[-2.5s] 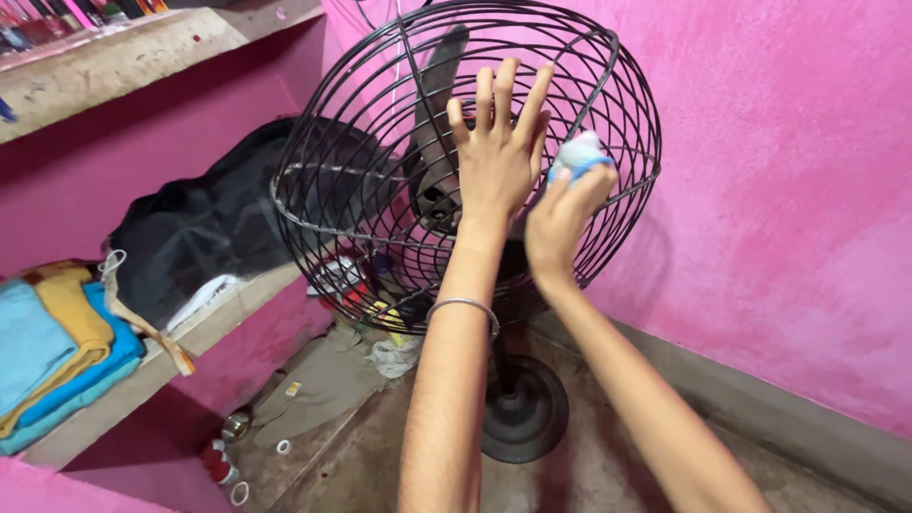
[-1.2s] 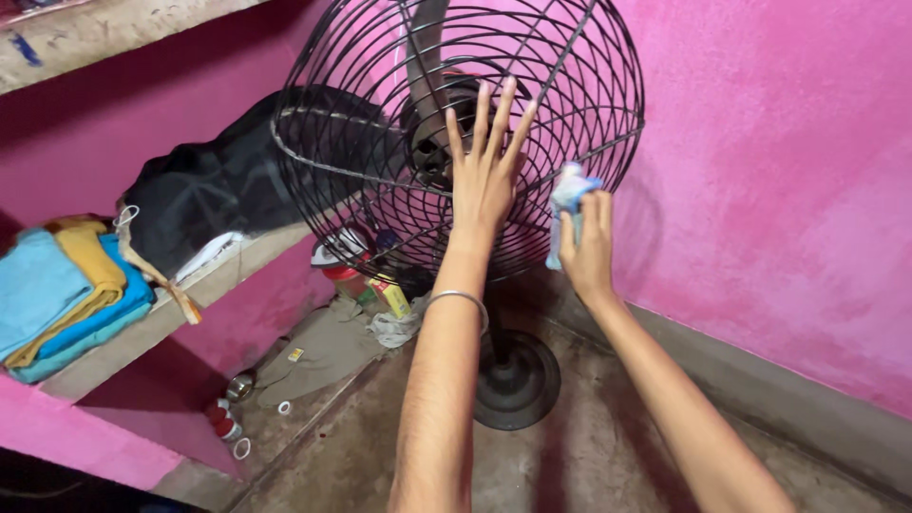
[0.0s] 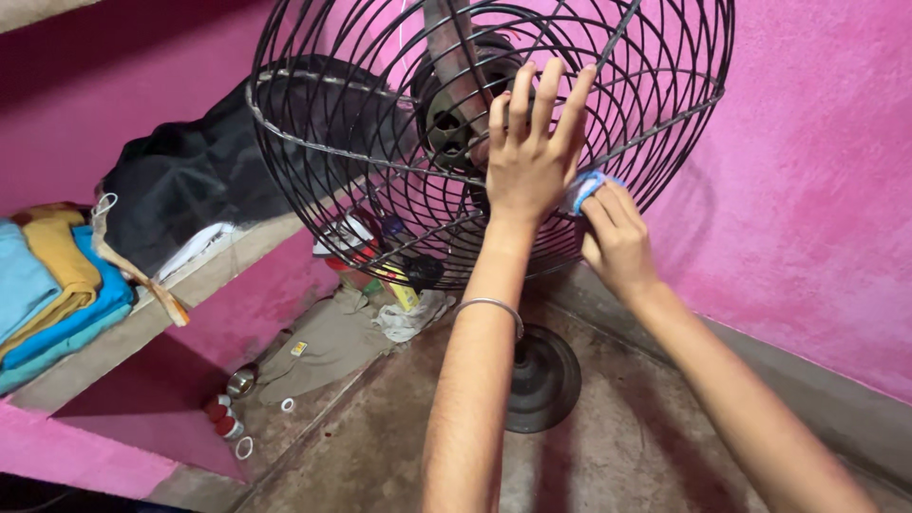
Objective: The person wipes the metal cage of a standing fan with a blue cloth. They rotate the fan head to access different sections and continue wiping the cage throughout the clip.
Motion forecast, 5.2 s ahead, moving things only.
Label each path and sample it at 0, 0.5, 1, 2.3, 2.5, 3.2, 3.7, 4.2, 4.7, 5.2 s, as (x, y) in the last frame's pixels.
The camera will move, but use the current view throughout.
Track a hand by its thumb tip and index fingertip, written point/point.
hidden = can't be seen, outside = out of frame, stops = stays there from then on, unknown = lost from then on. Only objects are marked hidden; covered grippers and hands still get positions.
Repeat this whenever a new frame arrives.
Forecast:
blue and white cloth: (586, 190) (624, 170) (614, 184) (607, 200) (594, 216) (644, 160) (618, 202) (656, 172) (664, 149) (638, 195)
left hand: (578, 115)/(587, 64) (579, 118)/(588, 63) (583, 117)/(595, 62) (605, 101)/(578, 61) (603, 99)/(570, 60) (611, 97)/(575, 70) (617, 97)/(576, 70) (639, 100)/(575, 67) stops
right hand: (593, 225)/(582, 197) (623, 218)/(613, 191) (615, 214)/(609, 190) (608, 229)/(599, 202) (603, 246)/(591, 222) (640, 190)/(634, 168) (617, 225)/(613, 204) (657, 210)/(651, 183) (657, 183)/(650, 160) (635, 222)/(632, 200)

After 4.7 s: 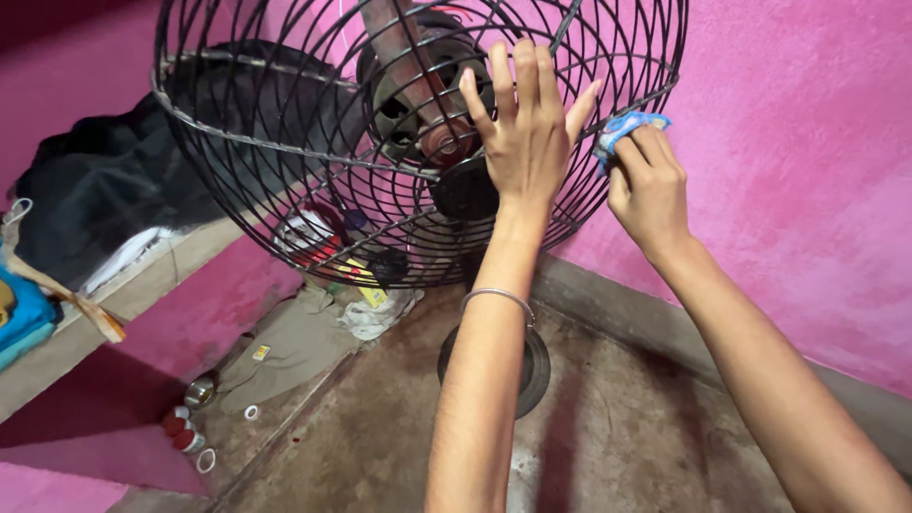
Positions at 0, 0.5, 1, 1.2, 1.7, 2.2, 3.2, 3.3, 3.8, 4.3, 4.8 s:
blue and white cloth: (627, 130) (603, 179) (637, 161) (646, 120) (586, 215) (654, 117) (593, 223) (620, 191) (627, 177) (584, 250) (533, 209)
left hand: (598, 77)/(531, 45) (598, 73)/(531, 40) (598, 73)/(529, 40) (596, 75)/(531, 43) (602, 71)/(532, 40) (602, 75)/(535, 47) (604, 73)/(533, 45) (602, 75)/(534, 47) (597, 75)/(531, 49) (597, 74)/(535, 42) (510, 128)/(540, 54)
right hand: (621, 165)/(613, 141) (601, 207)/(597, 184) (645, 168)/(662, 149) (644, 132)/(667, 101) (585, 228)/(603, 209) (682, 97)/(691, 71) (609, 209)/(600, 202) (642, 173)/(629, 168) (651, 146)/(633, 138) (599, 229)/(588, 222) (526, 230)/(548, 204)

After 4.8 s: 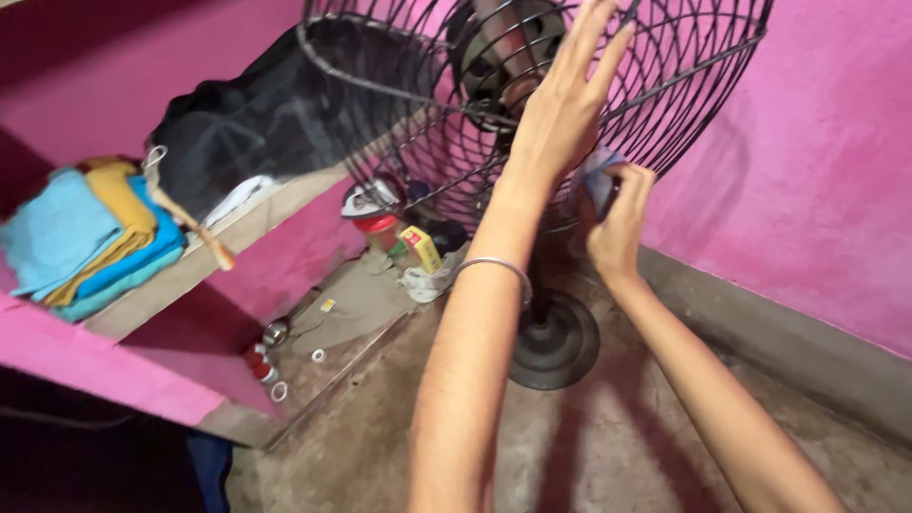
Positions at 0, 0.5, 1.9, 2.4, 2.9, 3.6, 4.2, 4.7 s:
blue and white cloth: (598, 174) (582, 185) (559, 197) (587, 196) (571, 210) (565, 209) (579, 210) (569, 221)
black standing fan with wire cage: (524, 74) (529, 77) (518, 85) (514, 89) (520, 102) (521, 112) stops
left hand: (584, 93)/(621, 20) (515, 143)/(497, 72) (490, 142)/(474, 77) (511, 156)/(475, 78) (502, 136)/(477, 84) (516, 158)/(480, 93) stops
right hand: (590, 195)/(614, 169) (578, 196)/(587, 170) (572, 227)/(566, 201) (588, 205)/(597, 178) (565, 209)/(586, 187) (577, 227)/(568, 203) (586, 218)/(582, 198) (580, 231)/(582, 207)

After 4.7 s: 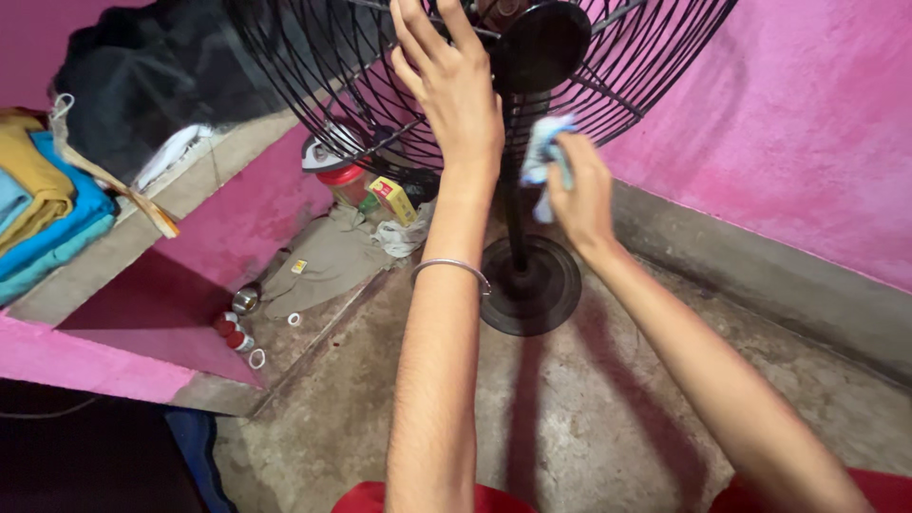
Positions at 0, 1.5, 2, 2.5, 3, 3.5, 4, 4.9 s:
blue and white cloth: (546, 154) (620, 116) (566, 144) (522, 170) (588, 145) (526, 171) (631, 120) (528, 163)
black standing fan with wire cage: (490, 17) outside outside stops
left hand: (474, 76)/outside (476, 84)/outside (479, 82)/outside (489, 82)/outside (493, 85)/outside (497, 86)/outside (479, 81)/outside (485, 86)/outside
right hand: (558, 164)/(560, 136) (631, 150)/(623, 113) (569, 166)/(572, 143) (537, 191)/(531, 165) (572, 156)/(583, 133) (528, 181)/(517, 176) (592, 152)/(620, 121) (505, 191)/(500, 170)

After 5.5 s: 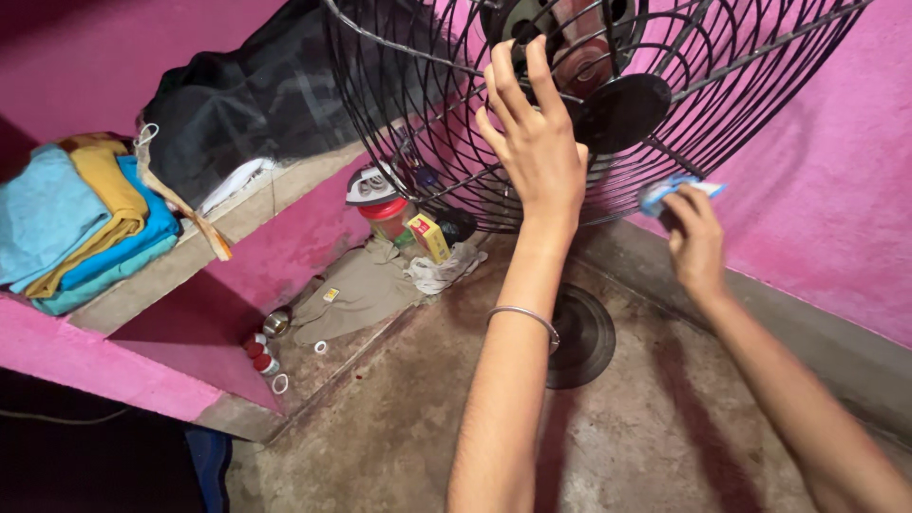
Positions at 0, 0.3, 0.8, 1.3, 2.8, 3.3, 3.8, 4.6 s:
blue and white cloth: (675, 192) (697, 186) (613, 223) (614, 233) (566, 176) (540, 47) (504, 100) (508, 85)
black standing fan with wire cage: (579, 51) (582, 50) (573, 62) (577, 52) (586, 25) (585, 13) (586, 25) (579, 24)
left hand: (568, 139)/(533, 40) (573, 142)/(536, 40) (568, 144)/(531, 48) (568, 144)/(530, 43) (576, 181)/(532, 133) (447, 27)/outside (461, 54)/outside (461, 50)/outside
right hand: (678, 231)/(668, 195) (682, 221)/(682, 188) (595, 235)/(603, 214) (614, 244)/(632, 222) (574, 191)/(592, 164) (542, 104)/(541, 25) (536, 143)/(490, 97) (537, 144)/(509, 70)

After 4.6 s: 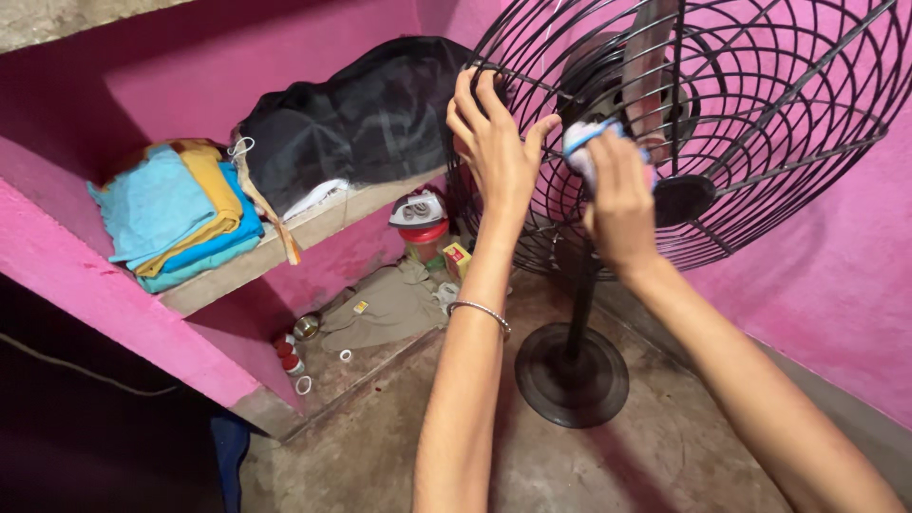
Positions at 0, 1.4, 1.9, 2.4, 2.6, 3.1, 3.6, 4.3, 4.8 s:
blue and white cloth: (591, 147) (638, 63) (597, 86) (563, 111) (566, 101) (608, 92) (551, 126) (644, 54) (547, 131)
black standing fan with wire cage: (656, 111) (659, 119) (655, 128) (646, 139) (647, 140) (651, 129) (657, 126) (661, 126) (666, 126)
left hand: (558, 116)/(487, 71) (532, 120)/(497, 77) (521, 104)/(499, 78) (509, 103)/(492, 91) (510, 103)/(493, 91) (509, 102)/(497, 87) (508, 104)/(497, 91) (507, 108)/(496, 96) (508, 112)/(501, 96)
right hand: (605, 193)/(597, 138) (633, 112)/(628, 53) (571, 140)/(572, 94) (564, 148)/(553, 135) (594, 129)/(587, 116) (622, 114)/(618, 87) (551, 164)/(536, 143) (632, 111)/(634, 79) (556, 171)/(539, 144)

